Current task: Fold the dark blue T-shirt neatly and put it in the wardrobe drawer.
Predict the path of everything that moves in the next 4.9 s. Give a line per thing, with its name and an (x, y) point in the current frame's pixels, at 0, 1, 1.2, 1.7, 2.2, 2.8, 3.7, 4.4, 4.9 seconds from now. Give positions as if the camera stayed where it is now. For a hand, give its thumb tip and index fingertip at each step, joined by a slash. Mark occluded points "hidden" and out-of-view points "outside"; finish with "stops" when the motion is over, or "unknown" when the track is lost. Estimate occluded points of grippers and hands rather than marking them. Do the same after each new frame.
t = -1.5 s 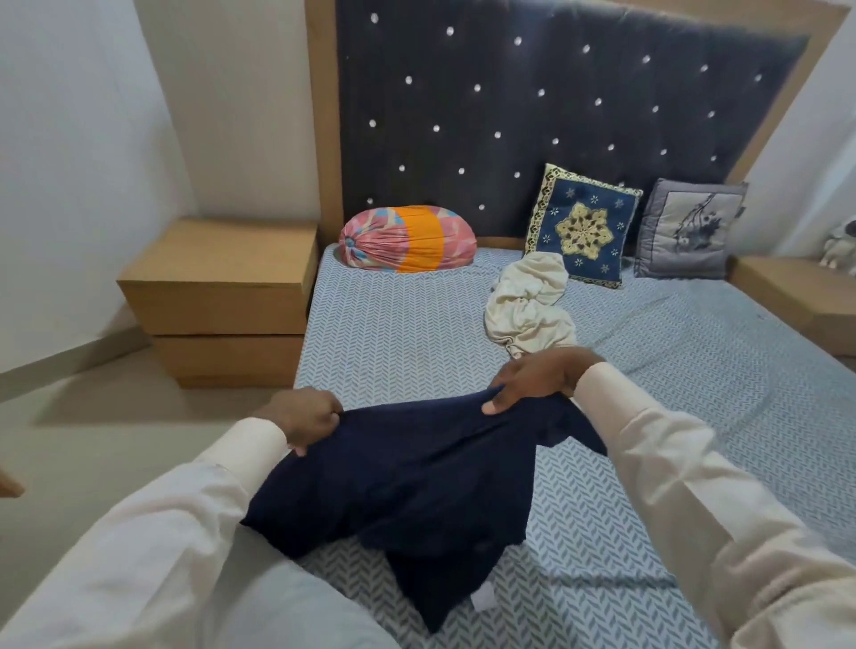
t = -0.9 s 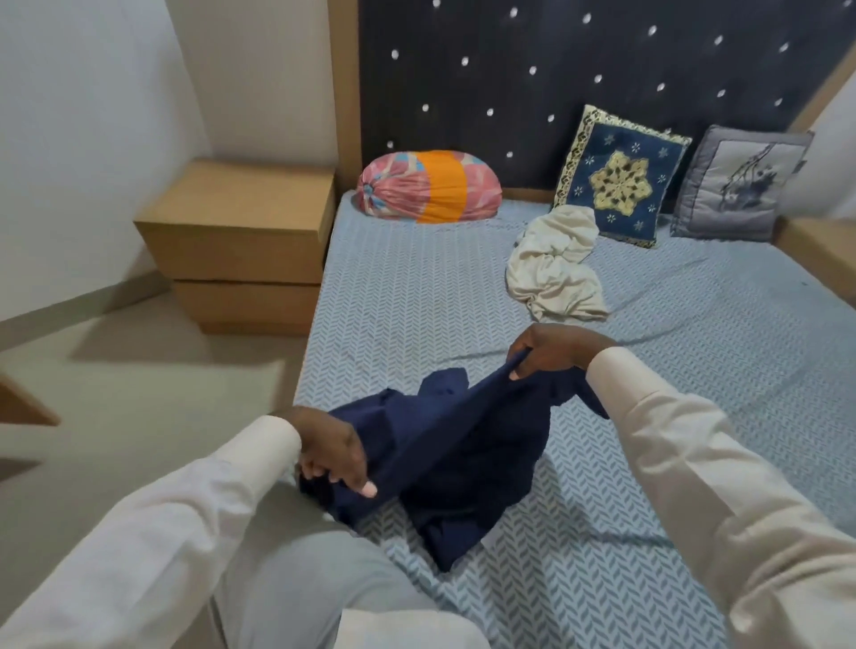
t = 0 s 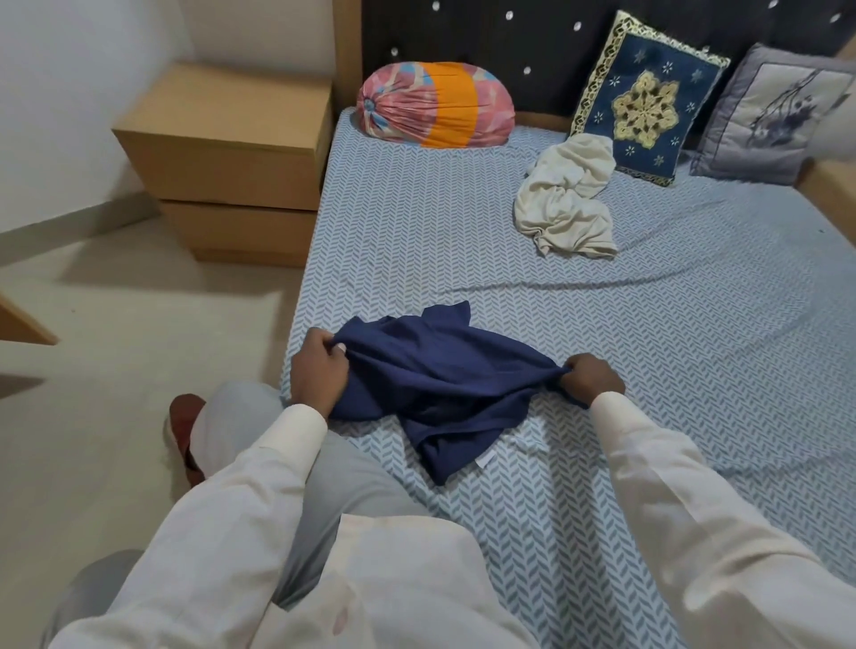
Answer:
dark blue T-shirt: (439, 379) (423, 390) (422, 390) (417, 394) (413, 394) (422, 366) (436, 373) stops
left hand: (338, 349)/(338, 344) (342, 357)/(340, 340) (346, 355)/(343, 343) (349, 348)/(345, 327) (330, 340)/(333, 326) (300, 289)/(306, 277) (283, 339)/(301, 336) (290, 356)/(301, 352) (297, 361)/(299, 351)
right hand: (561, 383)/(564, 383) (379, 345)/(373, 338) (377, 346)/(376, 337) (368, 348)/(359, 339) (360, 342)/(356, 334) (484, 349)/(498, 341) (553, 338)/(546, 325) (517, 355)/(514, 355) (528, 333)/(529, 329)

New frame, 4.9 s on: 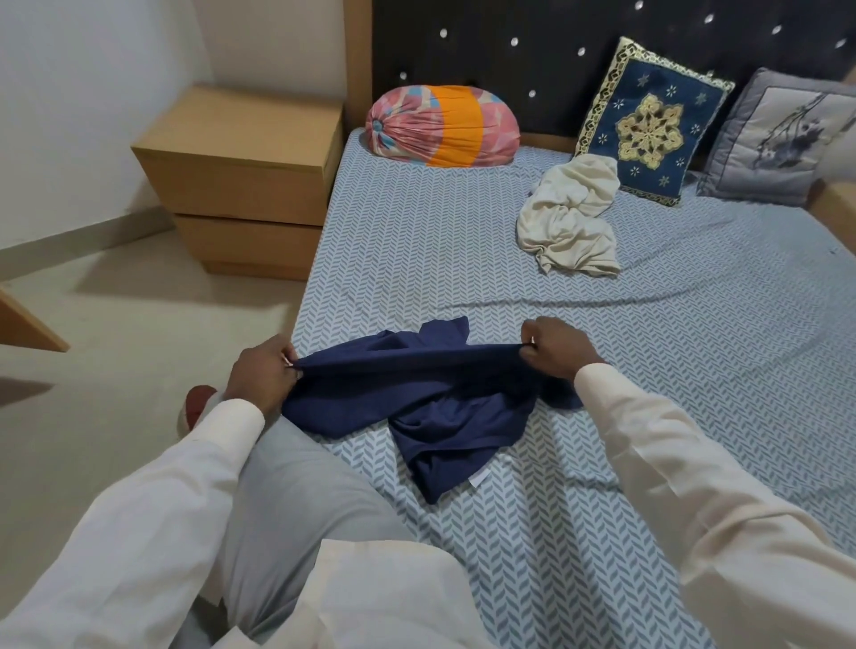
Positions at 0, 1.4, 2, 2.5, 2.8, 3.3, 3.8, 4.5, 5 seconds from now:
dark blue T-shirt: (431, 391) (469, 223) (452, 341) (448, 380) (449, 372) (443, 366) (452, 366) (457, 361) (460, 358)
left hand: (293, 372)/(295, 363) (330, 265)/(339, 264) (306, 412)/(310, 398) (324, 463)/(323, 441) (395, 440)/(401, 390) (398, 442)/(392, 375) (397, 438)/(370, 373) (461, 374)/(446, 327) (465, 353)/(441, 309)
right hand: (525, 350)/(527, 346) (576, 279)/(582, 286) (587, 421)/(589, 408) (595, 485)/(606, 484) (601, 450)/(612, 454) (626, 437)/(639, 430) (669, 467)/(680, 485) (560, 369)/(559, 365) (599, 320)/(603, 323)

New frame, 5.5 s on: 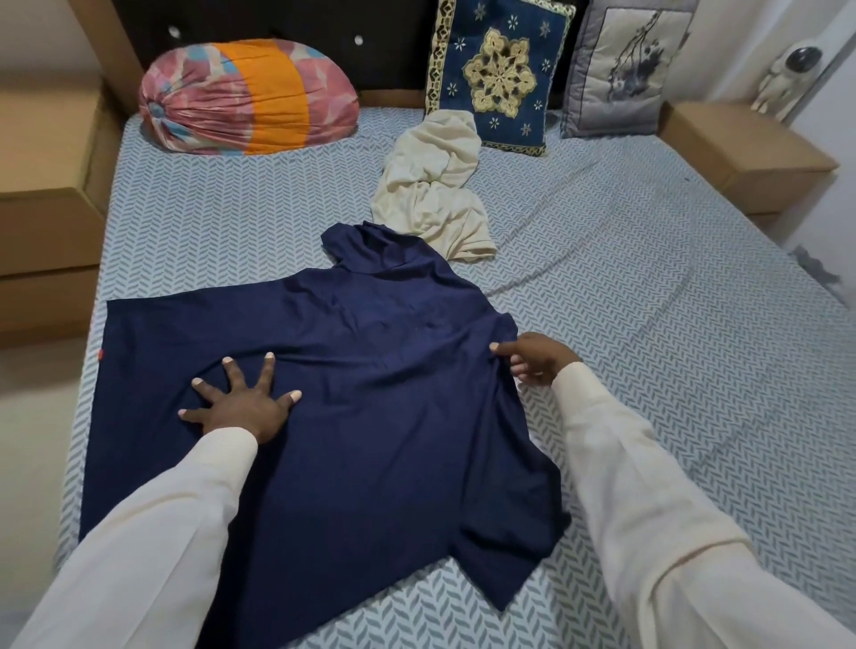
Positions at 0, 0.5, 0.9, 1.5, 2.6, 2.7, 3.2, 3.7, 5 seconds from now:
dark blue T-shirt: (328, 422) (322, 424) (327, 423) (313, 439) (309, 475) (316, 472) (326, 439) (309, 400) (308, 385)
left hand: (301, 388)/(269, 354) (368, 455)/(356, 411) (359, 452)/(345, 408) (348, 539)/(344, 480) (261, 587)/(230, 526) (260, 574)/(228, 517) (250, 469)/(233, 425) (195, 347)/(176, 316) (284, 345)/(260, 280)
right hand: (491, 352)/(507, 353) (512, 416)/(532, 426) (546, 433)/(554, 443) (541, 491)/(548, 497) (482, 599)/(503, 605) (476, 531)/(492, 536) (367, 414)/(369, 387) (300, 320)/(300, 298) (386, 267)/(395, 261)

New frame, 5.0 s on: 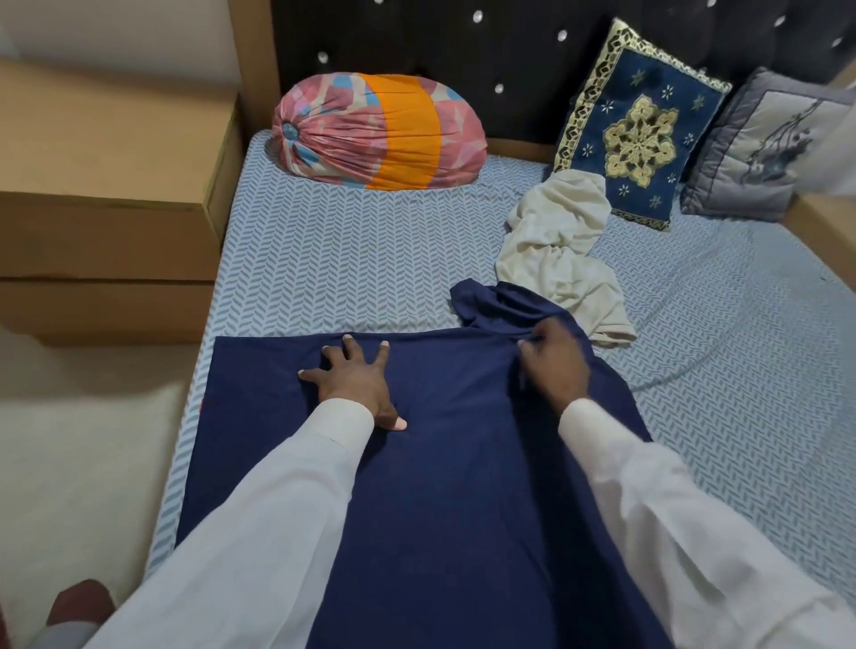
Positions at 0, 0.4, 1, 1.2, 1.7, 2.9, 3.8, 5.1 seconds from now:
dark blue T-shirt: (421, 475) (424, 493) (427, 507) (429, 513) (466, 593) outside (444, 529) (458, 509)
left hand: (405, 423)/(384, 338) (310, 388)/(281, 347) (379, 503)/(364, 436) (392, 540)/(368, 475) outside outside (159, 626)/(163, 616) outside/(429, 591)
right hand: (525, 344)/(534, 339) (539, 370)/(552, 357) (610, 426)/(607, 407) (633, 466)/(640, 444) outside/(591, 639) outside (564, 540)/(560, 548) (689, 436)/(687, 414)

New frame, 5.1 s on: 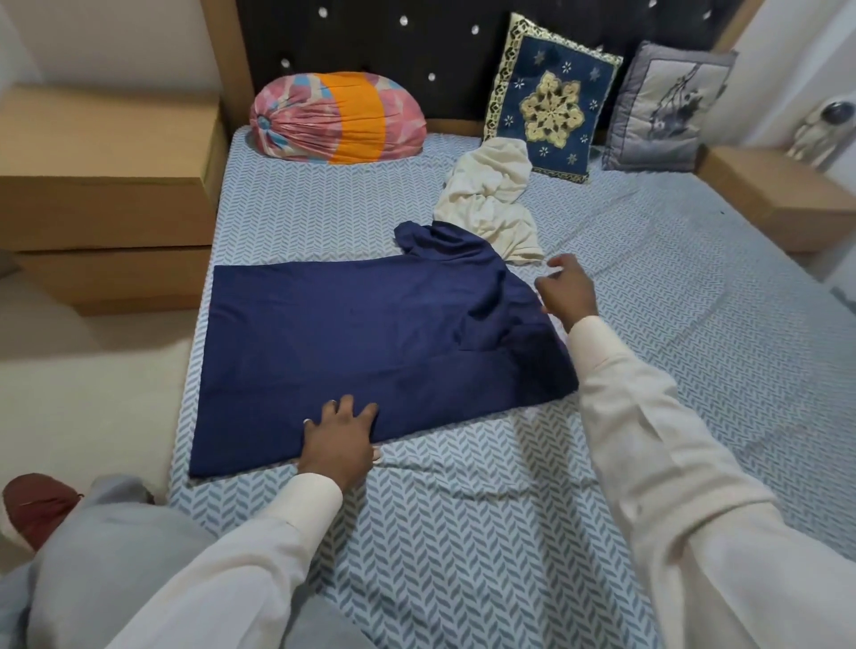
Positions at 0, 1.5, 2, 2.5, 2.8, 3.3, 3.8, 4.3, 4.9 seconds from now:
dark blue T-shirt: (388, 348) (383, 348) (388, 348) (369, 356) (366, 359) (372, 353) (390, 365) stops
left hand: (380, 444)/(372, 402) (330, 415)/(321, 385) (311, 405)/(287, 384) (251, 303)/(250, 291) (227, 272)/(235, 262) (221, 286)/(224, 284) (212, 374)/(220, 367) (297, 359)/(283, 327) (362, 387)/(335, 344)
right hand: (543, 290)/(544, 278) (504, 369)/(510, 355) (441, 347)/(453, 344) (410, 268)/(405, 250) (413, 258)/(409, 254) (437, 275)/(435, 269) (445, 327)/(447, 320) (410, 342)/(416, 313) (509, 286)/(519, 279)

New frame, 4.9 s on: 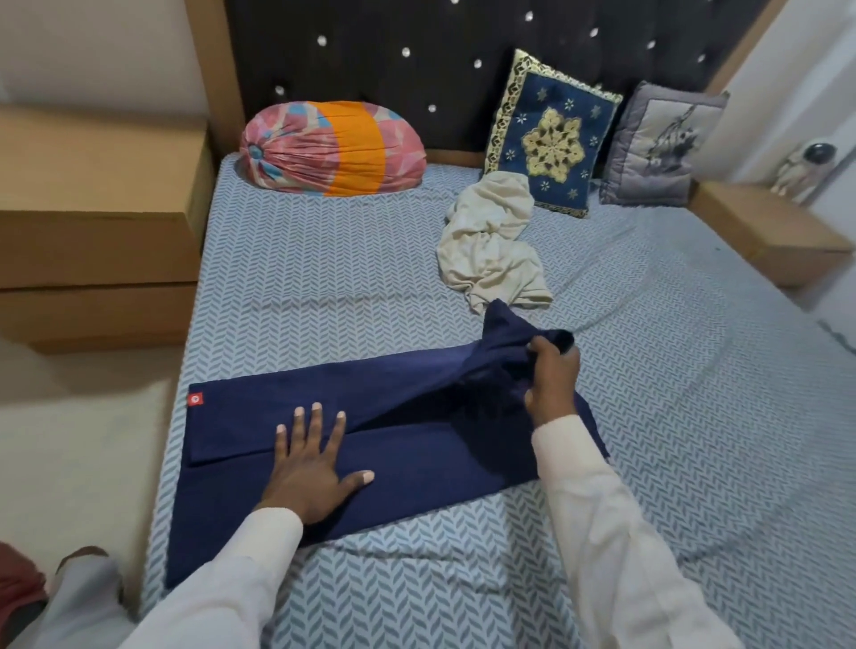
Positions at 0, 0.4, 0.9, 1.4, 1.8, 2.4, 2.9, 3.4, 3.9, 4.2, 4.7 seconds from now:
left hand: (373, 468)/(338, 408) (347, 441)/(320, 405) (271, 439)/(243, 396) (258, 420)/(231, 379) (253, 418)/(231, 380) (306, 454)/(274, 413) (273, 452)/(243, 411) (274, 451)/(243, 411) (287, 411)/(265, 378) (284, 414)/(257, 381) (250, 448)/(209, 415)
right hand: (530, 345)/(539, 336) (575, 398)/(587, 399) (550, 343)/(559, 344) (535, 346)/(528, 343) (545, 354)/(549, 345) (450, 448)/(455, 446) (539, 393)/(554, 378) (529, 448)/(547, 432) (517, 386)/(528, 384) (507, 372)/(525, 352) (436, 371)/(443, 366)

